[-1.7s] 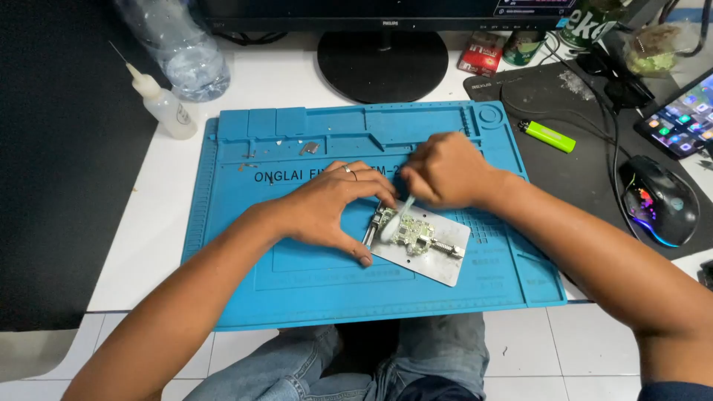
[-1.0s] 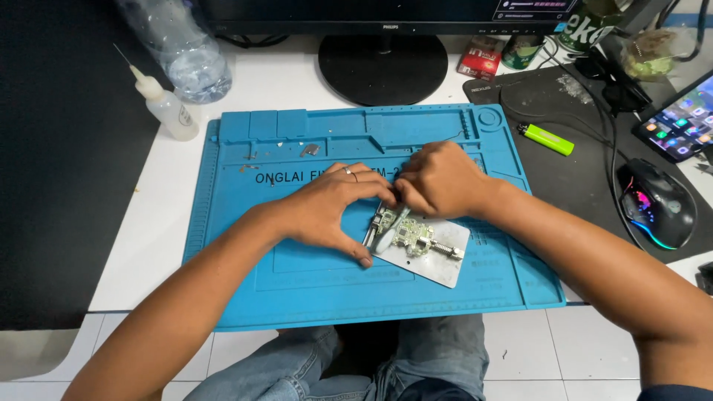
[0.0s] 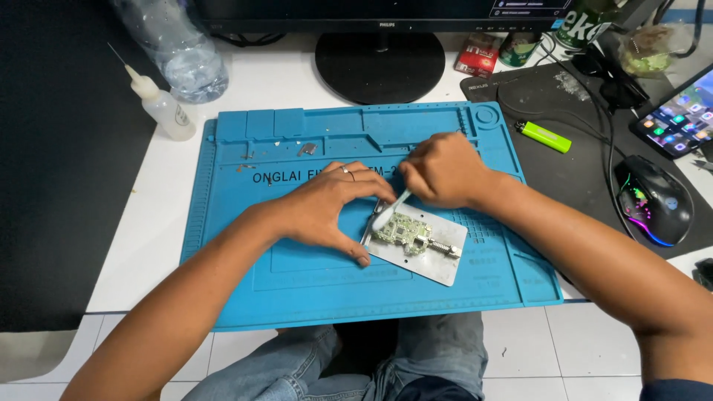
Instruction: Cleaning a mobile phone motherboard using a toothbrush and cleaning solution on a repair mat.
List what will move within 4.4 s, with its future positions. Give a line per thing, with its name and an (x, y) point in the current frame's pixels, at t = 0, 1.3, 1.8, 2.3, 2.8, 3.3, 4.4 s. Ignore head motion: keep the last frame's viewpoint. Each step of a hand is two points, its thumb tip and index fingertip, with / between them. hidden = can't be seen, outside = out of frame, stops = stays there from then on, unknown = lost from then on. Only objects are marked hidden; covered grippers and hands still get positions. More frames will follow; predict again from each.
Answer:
pale green and white toothbrush: (392, 207) (401, 203) (396, 226) (412, 202) (408, 226) (413, 210) (420, 216)
right hand: (396, 168)/(425, 185) (409, 163)/(442, 178) (396, 182)/(432, 197) (417, 160)/(449, 174) (409, 183)/(440, 195) (415, 173)/(445, 181) (420, 172)/(453, 187)

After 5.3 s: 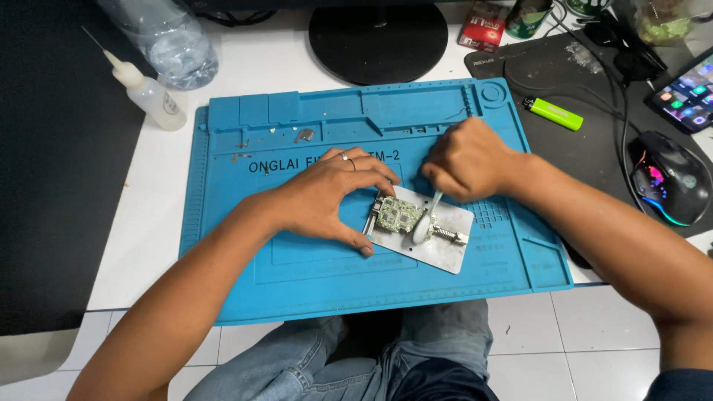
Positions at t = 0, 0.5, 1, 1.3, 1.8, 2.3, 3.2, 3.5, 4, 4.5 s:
pale green and white toothbrush: (429, 215) (435, 201) (438, 185) (433, 193) (434, 191) (419, 217) (419, 198) (413, 205) (410, 183) (402, 200)
right hand: (423, 167)/(457, 179) (432, 157)/(459, 170) (437, 143)/(469, 157) (432, 149)/(465, 163) (432, 147)/(466, 157) (414, 171)/(447, 183) (418, 153)/(450, 163) (412, 159)/(445, 171) (415, 143)/(448, 153) (408, 157)/(440, 172)

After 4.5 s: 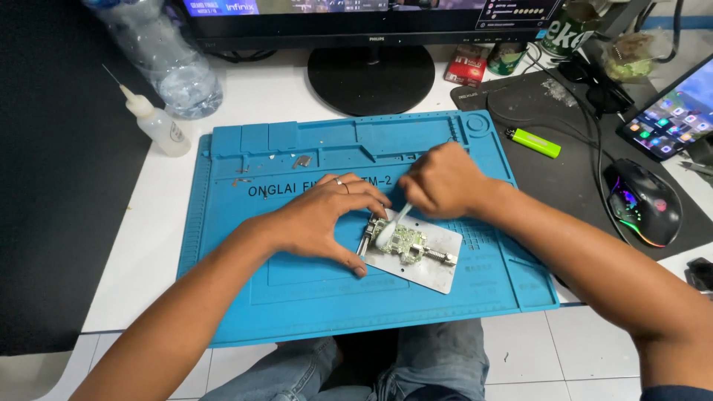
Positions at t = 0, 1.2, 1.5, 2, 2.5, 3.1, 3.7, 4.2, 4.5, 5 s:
pale green and white toothbrush: (394, 223) (389, 238) (393, 229) (386, 229) (392, 203) (392, 207) (391, 225) (392, 221) (391, 227) (394, 210)
left hand: (368, 277)/(381, 222) (368, 279)/(388, 206) (369, 279)/(385, 220) (370, 279)/(388, 212) (369, 278)/(388, 203) (370, 280)/(390, 211) (371, 281)/(387, 210) (371, 280)/(389, 208) (368, 278)/(387, 199) (369, 281)/(382, 204)
right hand: (400, 183)/(430, 197) (389, 197)/(421, 206) (395, 189)/(422, 201) (391, 190)/(420, 203) (404, 163)/(438, 180) (401, 174)/(433, 181) (397, 183)/(427, 197) (398, 183)/(430, 193) (397, 185)/(431, 197) (403, 175)/(436, 184)

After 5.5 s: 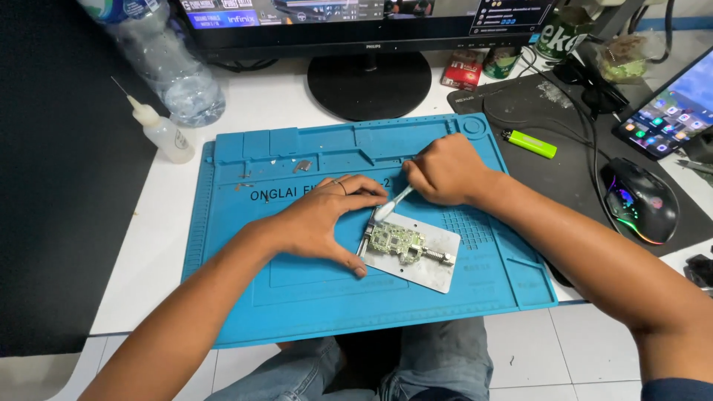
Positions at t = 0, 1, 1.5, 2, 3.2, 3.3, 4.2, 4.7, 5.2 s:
pale green and white toothbrush: (393, 203) (389, 224) (393, 206) (386, 227) (394, 240) (397, 226) (389, 230) (388, 227) (380, 227)
left hand: (367, 281)/(381, 206) (367, 280)/(380, 205) (367, 281)/(381, 205) (366, 279)/(382, 205) (369, 279)/(374, 203) (372, 280)/(377, 198) (370, 236)/(374, 190) (364, 186)/(354, 168) (343, 136)/(344, 119)
right hand: (406, 163)/(438, 180) (393, 182)/(425, 197) (402, 166)/(434, 180) (391, 186)/(421, 201) (393, 197)/(419, 208) (398, 187)/(427, 192) (393, 188)/(429, 205) (396, 183)/(428, 205) (393, 191)/(425, 209)

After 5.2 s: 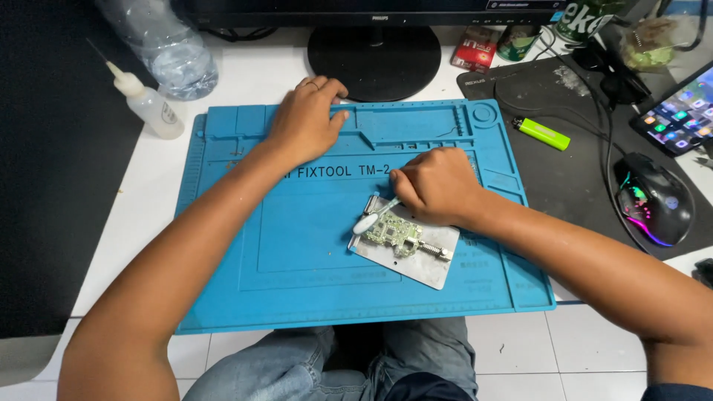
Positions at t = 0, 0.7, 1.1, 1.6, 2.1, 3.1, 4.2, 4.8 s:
pale green and white toothbrush: (377, 215) (378, 201) (387, 205) (393, 209) (387, 224) (391, 228) (393, 225) (404, 204)
blue silicone repair mat: (356, 211) (356, 196) stops
left hand: (342, 115)/(344, 97) (348, 86)/(352, 86) (374, 154)/(385, 150) (374, 178)/(389, 181) (368, 177)/(386, 180) (372, 184)/(386, 187) (366, 180)/(378, 201) (366, 185)/(378, 204)
right hand: (392, 177)/(425, 197) (394, 161)/(429, 180) (396, 165)/(428, 182) (400, 167)/(435, 182) (391, 184)/(423, 198) (392, 187)/(424, 194) (395, 184)/(424, 193) (408, 160)/(440, 176)

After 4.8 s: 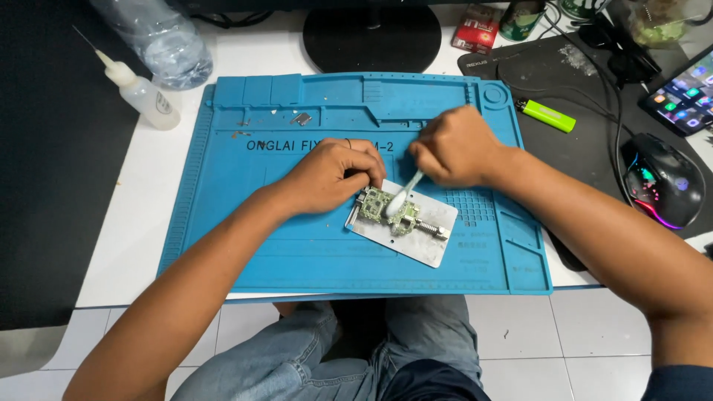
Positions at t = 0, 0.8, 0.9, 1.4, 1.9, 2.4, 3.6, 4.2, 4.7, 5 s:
pale green and white toothbrush: (405, 192) (408, 218) (409, 196) (416, 191) (418, 205) (427, 182) (418, 195) (407, 174) (393, 209) (390, 194)
right hand: (409, 146)/(442, 162) (402, 174)/(435, 181) (410, 156)/(439, 166) (415, 147)/(448, 160) (414, 159)/(442, 171) (426, 139)/(459, 149) (420, 148)/(445, 164) (415, 134)/(449, 148) (396, 163)/(432, 175) (401, 149)/(433, 167)

